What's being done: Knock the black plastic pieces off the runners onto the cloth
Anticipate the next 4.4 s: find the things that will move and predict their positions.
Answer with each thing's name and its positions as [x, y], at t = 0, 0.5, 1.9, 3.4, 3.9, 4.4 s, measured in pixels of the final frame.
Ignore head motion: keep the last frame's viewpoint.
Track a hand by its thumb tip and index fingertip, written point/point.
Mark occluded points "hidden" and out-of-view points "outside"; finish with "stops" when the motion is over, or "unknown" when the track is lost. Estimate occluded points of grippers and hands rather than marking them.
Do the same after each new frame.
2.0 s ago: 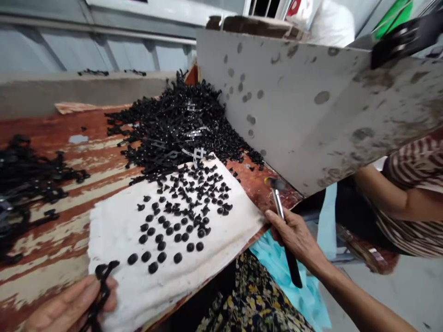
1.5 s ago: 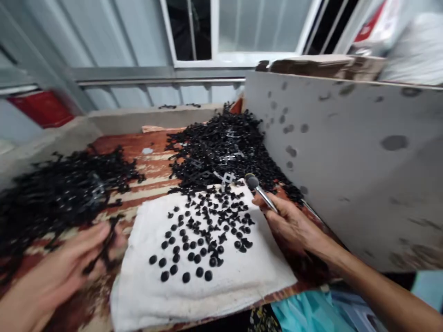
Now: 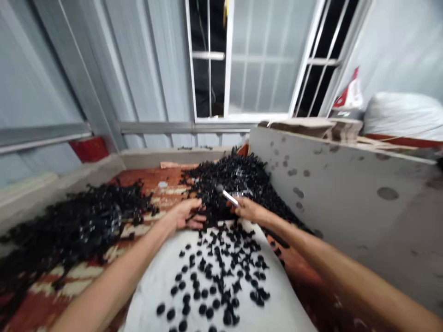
small mallet with yellow and black head: [234, 201] [220, 215] [228, 205] outside outside outside
black plastic cross-linked runner: [195, 212] [185, 219] [175, 235] outside outside outside
left hand: [204, 200]/[205, 201] [195, 202]/[199, 202] [177, 226]/[180, 224] [158, 316]/outside [159, 315]/outside [157, 316]/outside
right hand: [230, 208]/[229, 206] [232, 223]/[219, 221] [228, 216]/[226, 216] outside/[262, 330] outside outside

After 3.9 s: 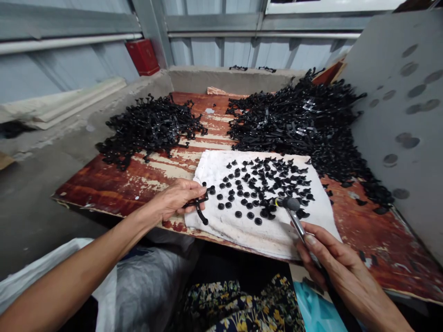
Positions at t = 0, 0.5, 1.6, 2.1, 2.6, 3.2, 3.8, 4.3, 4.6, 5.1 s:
small mallet with yellow and black head: [305, 240] [305, 238] [233, 188] [230, 190] [234, 191] [242, 211] [259, 209] [289, 222] stops
black plastic cross-linked runner: [198, 203] [199, 202] [196, 202] [195, 203] [193, 204] [200, 206] [208, 209] [207, 205] stops
left hand: [213, 191]/[202, 198] [211, 191]/[201, 200] [207, 192]/[199, 197] [207, 192]/[198, 199] [210, 193]/[196, 200] [227, 231]/[217, 239] [222, 209]/[207, 210] [216, 204]/[204, 203] stops
right hand: [305, 235]/[294, 230] [306, 236]/[291, 230] [260, 210]/[229, 185] [258, 209]/[228, 179] [256, 208]/[232, 183] [234, 220]/[239, 224] [244, 212]/[248, 216] [275, 221]/[277, 225] stops

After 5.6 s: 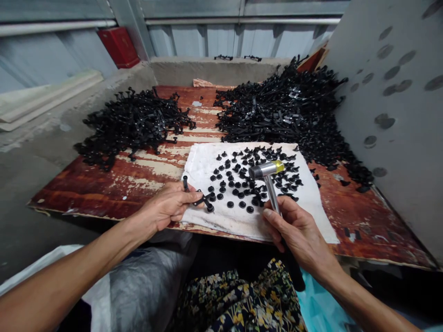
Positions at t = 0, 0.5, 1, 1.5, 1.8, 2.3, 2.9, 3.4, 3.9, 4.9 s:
small mallet with yellow and black head: [276, 206] [275, 206] [243, 200] [235, 202] [234, 203] [235, 201] [243, 200] [279, 202] [277, 201] [247, 191]
left hand: [208, 197]/[196, 196] [203, 195]/[195, 195] [202, 192]/[195, 191] [206, 193]/[194, 193] [207, 194]/[195, 193] [207, 193]/[195, 193] [205, 188]/[195, 195] [211, 196]/[197, 206] [211, 195]/[199, 206] [208, 197]/[194, 204]
right hand: [263, 207]/[267, 211] [263, 208]/[265, 211] [261, 219]/[238, 192] [263, 222]/[234, 194] [265, 223]/[236, 193] [267, 220]/[240, 189] [265, 219]/[239, 191] [280, 213]/[271, 188] [280, 212]/[271, 187] [263, 208]/[242, 184]

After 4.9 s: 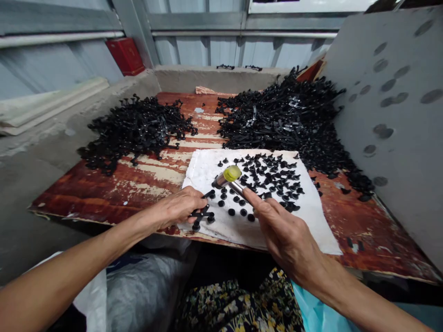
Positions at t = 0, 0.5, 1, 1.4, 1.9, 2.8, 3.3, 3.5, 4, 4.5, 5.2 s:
small mallet with yellow and black head: [249, 199] [237, 194] [249, 194] [238, 192] [263, 207] [280, 222] [278, 219] [278, 219] [258, 211] [254, 204] [249, 211]
black plastic cross-linked runner: [201, 212] [200, 211] [201, 212] [196, 210] [226, 227] [212, 217] [213, 217] [213, 217] [215, 217] [213, 217] [212, 218]
left hand: [210, 204]/[196, 211] [209, 206]/[194, 210] [208, 204]/[195, 210] [212, 202]/[194, 213] [202, 209]/[194, 227] [225, 209]/[211, 220] [225, 209]/[212, 219] [226, 209]/[212, 219] [225, 210]/[207, 218] [221, 210]/[206, 218] [220, 210]/[204, 222]
right hand: [266, 217]/[244, 192] [260, 214]/[234, 186] [262, 217]/[237, 184] [247, 206]/[228, 184] [249, 211]/[254, 224] [270, 222]/[272, 234] [269, 221]/[271, 232] [270, 220]/[271, 232] [271, 225]/[252, 200] [275, 227]/[249, 197] [273, 230]/[247, 206]

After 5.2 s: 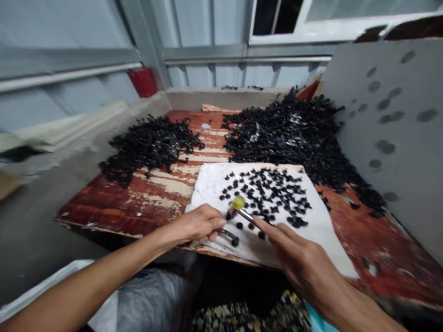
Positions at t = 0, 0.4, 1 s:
small mallet with yellow and black head: [258, 225] [317, 217] [319, 214]
black plastic cross-linked runner: [221, 231] [139, 108] hidden
left hand: [229, 223]/[214, 235] [159, 110]/[153, 112] [248, 154]/[252, 153]
right hand: [282, 245]/[256, 220] [322, 213]/[309, 201] [324, 211]/[310, 202]

